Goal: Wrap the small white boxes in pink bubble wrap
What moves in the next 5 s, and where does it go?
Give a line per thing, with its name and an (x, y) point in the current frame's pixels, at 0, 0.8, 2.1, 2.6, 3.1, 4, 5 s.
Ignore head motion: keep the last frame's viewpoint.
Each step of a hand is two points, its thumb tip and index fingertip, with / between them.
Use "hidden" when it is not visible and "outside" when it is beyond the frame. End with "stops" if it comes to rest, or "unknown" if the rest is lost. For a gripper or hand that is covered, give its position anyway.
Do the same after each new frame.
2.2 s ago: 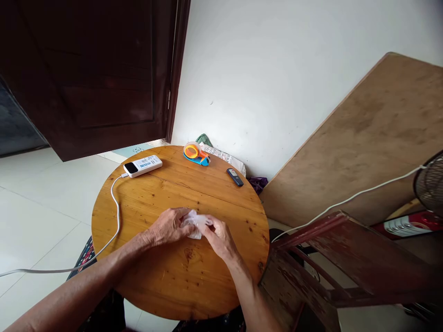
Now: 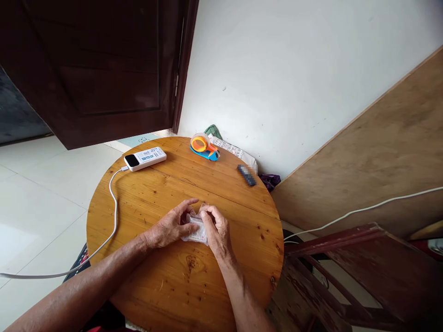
pink bubble wrap sheet: (196, 230) (193, 224) stops
left hand: (199, 226)/(199, 201) (194, 212)/(195, 202) (197, 216)/(198, 198) (196, 217)/(197, 200) (189, 209)/(189, 199) (189, 213)/(193, 214) (183, 214)/(189, 212)
right hand: (204, 211)/(199, 215) (202, 224)/(195, 219) (200, 224)/(195, 212) (202, 223)/(199, 212) (217, 216)/(211, 210) (214, 220)/(207, 218) (204, 225)/(202, 214)

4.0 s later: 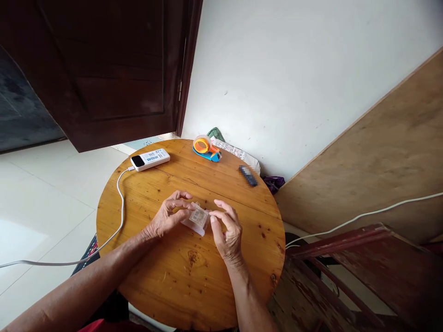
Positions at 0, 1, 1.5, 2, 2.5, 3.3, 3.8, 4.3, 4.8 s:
pink bubble wrap sheet: (197, 219) (196, 218) (197, 218) (200, 217) (199, 223) (198, 212) (191, 217) (194, 221) (194, 235)
left hand: (190, 210)/(194, 211) (185, 211)/(190, 209) (193, 216)/(193, 204) (200, 233)/(198, 195) (191, 221)/(200, 208) (176, 200)/(177, 203) (177, 200)/(182, 195) (184, 220)/(187, 225) (190, 231)/(190, 211)
right hand: (215, 216)/(208, 214) (205, 222)/(203, 211) (207, 208)/(202, 209) (215, 182)/(212, 184) (215, 199)/(217, 208) (222, 207)/(222, 217) (220, 210)/(215, 205) (201, 206)/(198, 211) (206, 237)/(207, 218)

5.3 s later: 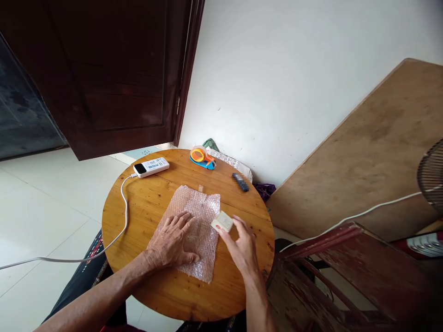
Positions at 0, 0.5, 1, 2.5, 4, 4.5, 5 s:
pink bubble wrap sheet: (190, 231) (191, 231) (193, 231) (189, 229) (190, 229) (194, 215) (199, 213)
small white box: (222, 222) (240, 228) (240, 228) (226, 221) (194, 220) stops
left hand: (199, 261)/(197, 218) (199, 261)/(196, 219) (195, 240)/(196, 215) (205, 263)/(205, 231) (165, 253)/(178, 239) (175, 230)/(178, 235) (193, 213)/(192, 200)
right hand: (222, 227)/(228, 219) (218, 231)/(217, 219) (203, 213)/(203, 203) (223, 227)/(228, 212) (196, 229)/(197, 210) (210, 219)/(208, 207) (204, 216)/(203, 218)

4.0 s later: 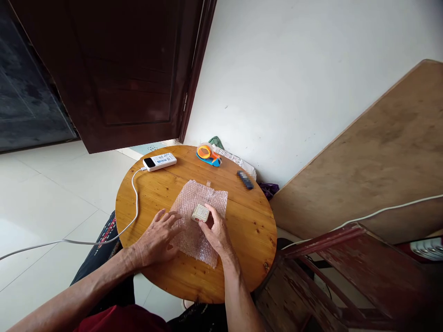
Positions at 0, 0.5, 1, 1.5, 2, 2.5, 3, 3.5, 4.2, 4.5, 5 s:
pink bubble wrap sheet: (197, 222) (201, 209) (206, 207) (205, 209) (205, 213) (205, 206) (200, 204) (200, 203) (209, 201) (211, 214) (210, 214)
left hand: (174, 243)/(186, 230) (183, 222)/(186, 226) (200, 207)/(199, 195) (196, 208)/(197, 209) (194, 210)/(195, 212) (195, 208)/(192, 209) (176, 204)/(173, 200) (178, 207)/(174, 194) (195, 217)/(198, 215) (191, 223)/(192, 226) (194, 218)/(200, 217)
right hand: (202, 222)/(204, 205) (217, 213)/(214, 202) (210, 210)/(209, 213) (208, 212)/(211, 215) (214, 210)/(215, 212) (202, 218)/(195, 213) (193, 221)/(191, 214) (194, 220)/(192, 213) (199, 219)/(196, 199) (223, 227)/(227, 214) (218, 223)/(229, 215)

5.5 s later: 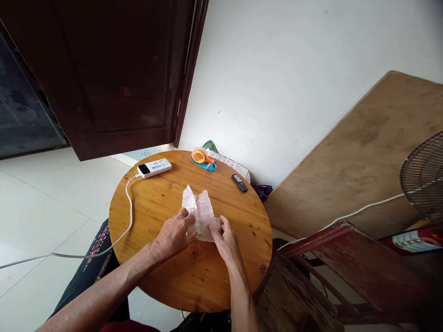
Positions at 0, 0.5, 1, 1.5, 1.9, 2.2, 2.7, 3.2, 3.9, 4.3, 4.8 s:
pink bubble wrap sheet: (199, 216) (200, 215) (195, 211) (193, 209) (196, 215) (201, 219) (205, 221) (207, 217) (204, 217) (203, 215) (202, 213)
left hand: (193, 232)/(194, 225) (193, 231)/(197, 227) (195, 230)/(199, 228) (194, 226)/(193, 217) (192, 229)/(195, 217) (191, 229)/(200, 216) (193, 231)/(201, 225) (197, 231)/(209, 224) (196, 234)/(202, 231) stops
right hand: (211, 224)/(219, 215) (209, 222)/(212, 210) (201, 217)/(199, 210) (198, 235)/(195, 211) (205, 234)/(206, 216) (208, 238)/(209, 220) (213, 219)/(206, 216) (209, 218)/(206, 213) (212, 208)/(213, 210) (212, 208)/(213, 209) (205, 204)/(209, 207)

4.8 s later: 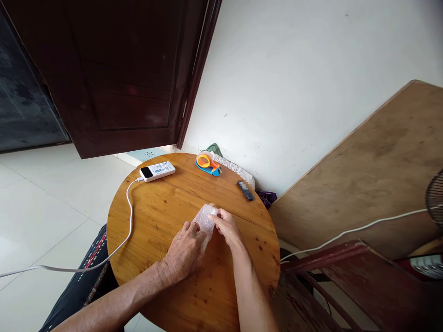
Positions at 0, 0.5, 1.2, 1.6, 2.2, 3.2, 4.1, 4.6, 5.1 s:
pink bubble wrap sheet: (206, 223) (205, 222) (205, 223) (200, 235) (192, 245) (194, 245) (198, 238) stops
left hand: (198, 246)/(205, 241) (197, 248)/(211, 237) (196, 241)/(203, 238) (195, 242)/(194, 217) (200, 246)/(198, 238) (196, 247)/(191, 245) (199, 220)/(192, 229) (195, 233)/(198, 216) (199, 235)/(199, 215)
right hand: (210, 214)/(213, 217) (210, 214)/(211, 217) (211, 212)/(212, 216) (208, 230)/(209, 234) (200, 254)/(195, 254) (201, 241)/(199, 246) (200, 236)/(198, 228) stops

